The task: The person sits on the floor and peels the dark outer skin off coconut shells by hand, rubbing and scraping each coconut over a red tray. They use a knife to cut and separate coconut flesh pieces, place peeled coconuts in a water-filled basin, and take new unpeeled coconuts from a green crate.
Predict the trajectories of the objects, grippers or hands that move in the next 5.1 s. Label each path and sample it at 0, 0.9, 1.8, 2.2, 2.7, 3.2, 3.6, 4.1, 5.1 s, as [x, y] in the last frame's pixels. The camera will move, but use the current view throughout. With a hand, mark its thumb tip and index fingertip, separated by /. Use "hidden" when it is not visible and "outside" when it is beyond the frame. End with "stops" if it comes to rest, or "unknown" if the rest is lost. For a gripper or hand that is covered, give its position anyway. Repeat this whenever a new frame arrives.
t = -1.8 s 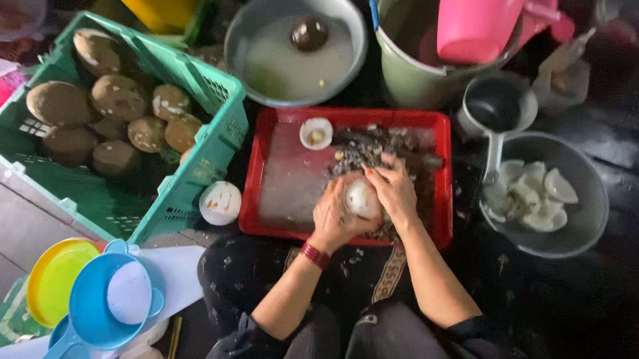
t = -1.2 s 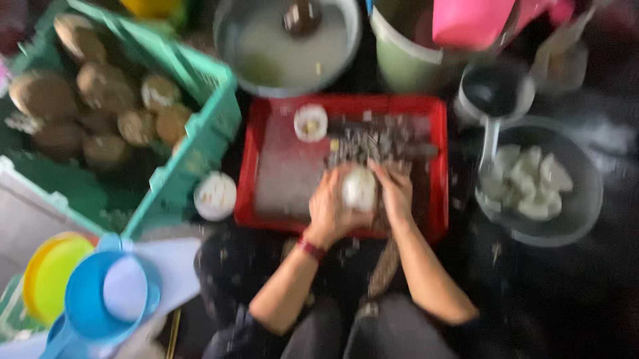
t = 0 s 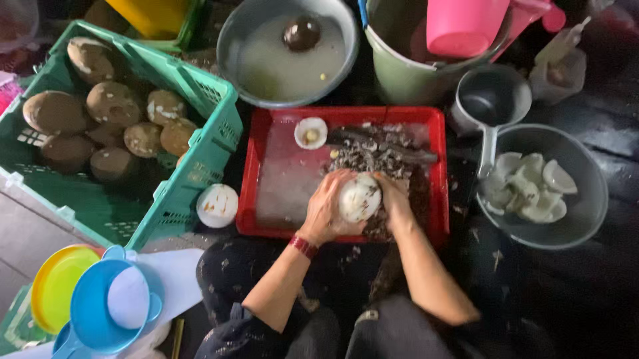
small metal peeler: [368, 155] [379, 158] [329, 189] [331, 176] [352, 171] [369, 167] [381, 164] hidden hidden
left hand: [362, 224]/[354, 175] [367, 214]/[349, 172] [368, 208]/[351, 170] [364, 210]/[356, 171] [359, 210]/[347, 173] [361, 219]/[346, 173] [364, 225]/[344, 183] [367, 211]/[354, 169] [370, 213]/[353, 170]
right hand: [382, 168]/[375, 166] [375, 172]/[367, 170] [353, 196]/[356, 187] [358, 190]/[359, 180] [361, 174]/[360, 183] [360, 178]/[357, 175] [388, 173]/[381, 172] [371, 190]/[368, 172] [366, 176]/[366, 164]

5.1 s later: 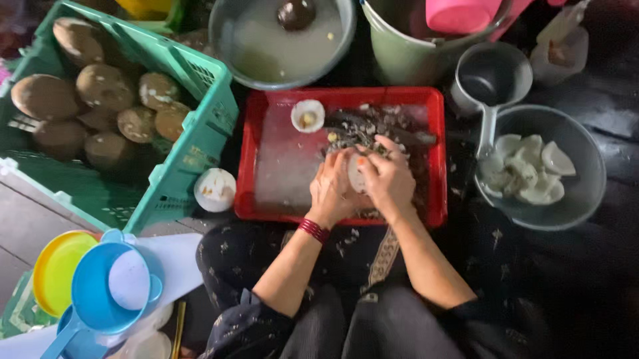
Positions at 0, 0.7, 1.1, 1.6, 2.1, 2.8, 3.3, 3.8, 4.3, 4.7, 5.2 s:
small metal peeler: hidden hidden hidden [394, 134] [371, 139] [367, 139] [338, 157] hidden hidden hidden hidden
left hand: [372, 194]/[355, 151] [369, 187]/[342, 146] [371, 197]/[349, 151] [369, 209]/[339, 153] [366, 190]/[355, 146] [366, 187]/[355, 152] [370, 190]/[351, 151] [371, 195]/[348, 149] [373, 186]/[361, 151] [372, 183]/[357, 148] [367, 190]/[358, 151]
right hand: [368, 157]/[368, 145] [370, 167]/[372, 156] [367, 154]/[372, 153] [395, 148]/[385, 144] [369, 152]/[366, 146] [367, 153]/[368, 150] [361, 169]/[363, 153] [382, 154]/[382, 158] [368, 160]/[371, 160] [366, 148]/[374, 162] [373, 155]/[374, 152]

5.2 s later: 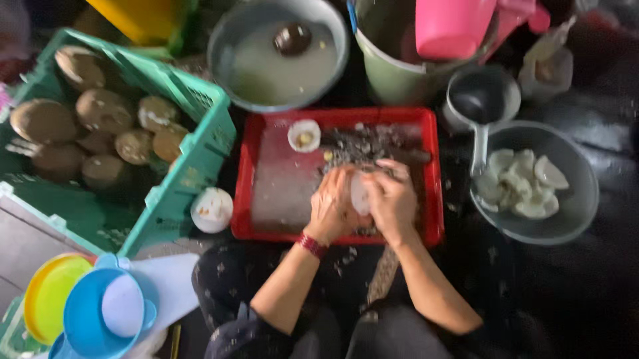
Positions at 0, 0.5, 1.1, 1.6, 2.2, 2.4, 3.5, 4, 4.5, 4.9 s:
peeled white coconut: [358, 192] [351, 185] [299, 149] [288, 76] [279, 74] [276, 65] [292, 174] [297, 175] [292, 169] [273, 116]
heavy knife with grey handle: hidden hidden hidden hidden hidden hidden [351, 170] [309, 185] [308, 186] [296, 122]
left hand: [365, 207]/[354, 169] [365, 205]/[342, 164] [289, 151]/[286, 131] [291, 91]/[278, 60] [274, 55]/[269, 55] [244, 58]/[260, 54] [259, 177]/[284, 163] [268, 175]/[289, 161] [257, 172]/[287, 159] [240, 119]/[260, 104]
right hand: [370, 173]/[370, 169] [380, 176]/[382, 177] [316, 121]/[308, 121] [305, 89]/[307, 74] [304, 80]/[301, 58] [323, 92]/[319, 68] [358, 210]/[355, 196] [333, 228]/[331, 201] [320, 216]/[324, 207] [302, 138]/[317, 126]

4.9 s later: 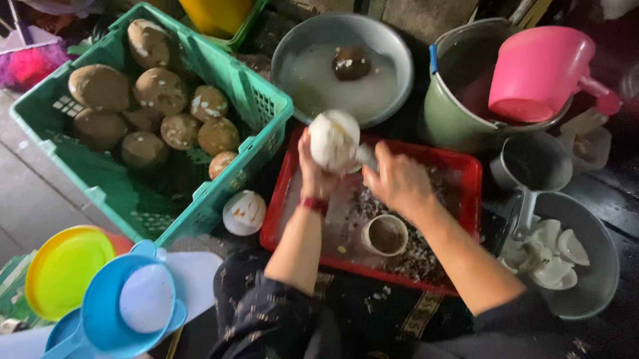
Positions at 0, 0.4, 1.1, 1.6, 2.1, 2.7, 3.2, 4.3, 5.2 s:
peeled white coconut: [334, 140] [352, 65] [350, 86] [347, 86] [346, 82] [359, 60] [361, 109] [404, 213] [406, 237]
heavy knife with grey handle: [361, 153] [372, 86] [376, 100] [367, 105] hidden hidden hidden hidden hidden
left hand: [304, 136]/[322, 124] [339, 75]/[338, 68] [321, 71]/[343, 69] [326, 77]/[335, 74] [337, 74]/[328, 69] [368, 59]/[350, 26] [369, 115]/[349, 85] [370, 215]/[382, 194] [399, 245]/[387, 210]
right hand: [363, 170]/[381, 161] [373, 107]/[366, 118] [380, 110]/[379, 120] [366, 122]/[380, 119] [402, 155]/[400, 151] [377, 88]/[369, 30] [373, 128]/[375, 85] [415, 220]/[412, 219] [424, 229]/[439, 213]

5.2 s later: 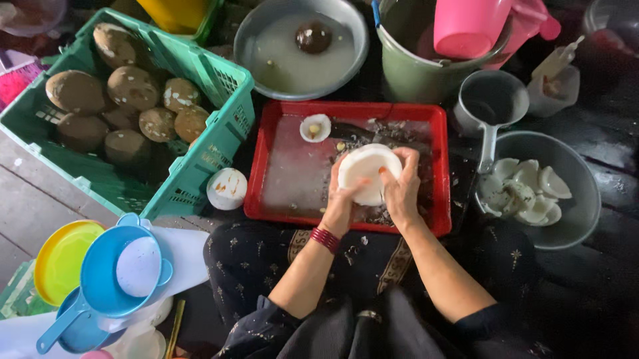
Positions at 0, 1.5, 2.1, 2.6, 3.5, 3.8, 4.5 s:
knife with long wooden handle: [384, 141] hidden [404, 142] [408, 179] [401, 187] [396, 185] [386, 172]
pointed white coconut piece: hidden [290, 154] [357, 155] [355, 156] [338, 155] [337, 148] [339, 127]
left hand: [361, 180]/[350, 153] [287, 152]/[280, 139] [339, 150]/[357, 140] [333, 141]/[352, 132] [318, 136]/[340, 131] [320, 129]/[331, 123] [323, 109]/[340, 105]
right hand: [385, 165]/[396, 147] [392, 152]/[392, 136] [393, 148]/[384, 137] [376, 168]/[383, 168] [386, 177]/[384, 177] [363, 169]/[372, 173] [365, 162]/[372, 166]

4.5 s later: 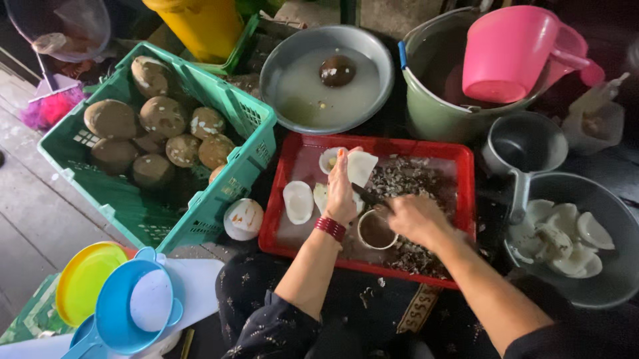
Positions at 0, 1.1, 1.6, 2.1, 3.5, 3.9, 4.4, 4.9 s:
knife with long wooden handle: [407, 218] [439, 208] [420, 219] [425, 223] [431, 211] [433, 215] [428, 215] [425, 225]
curved white coconut piece: hidden [350, 192] [367, 188] [365, 187] [353, 176] stops
small white coconut wedge: [321, 197] [321, 197] [321, 197] [321, 197] [321, 197] [327, 199] [376, 191] [368, 190]
left hand: [344, 152]/[362, 147] [352, 196]/[341, 177] [345, 177]/[367, 174] [346, 175]/[368, 167] [319, 191]/[304, 185] [328, 197]/[317, 190] [356, 175]/[376, 177] [350, 175]/[369, 166]
right hand: [386, 206]/[393, 210] [406, 186]/[409, 199] [382, 201]/[392, 207] [399, 214]/[398, 217] [393, 195]/[405, 198] [395, 198]/[407, 194] [386, 200]/[396, 198] [397, 210]/[395, 213]

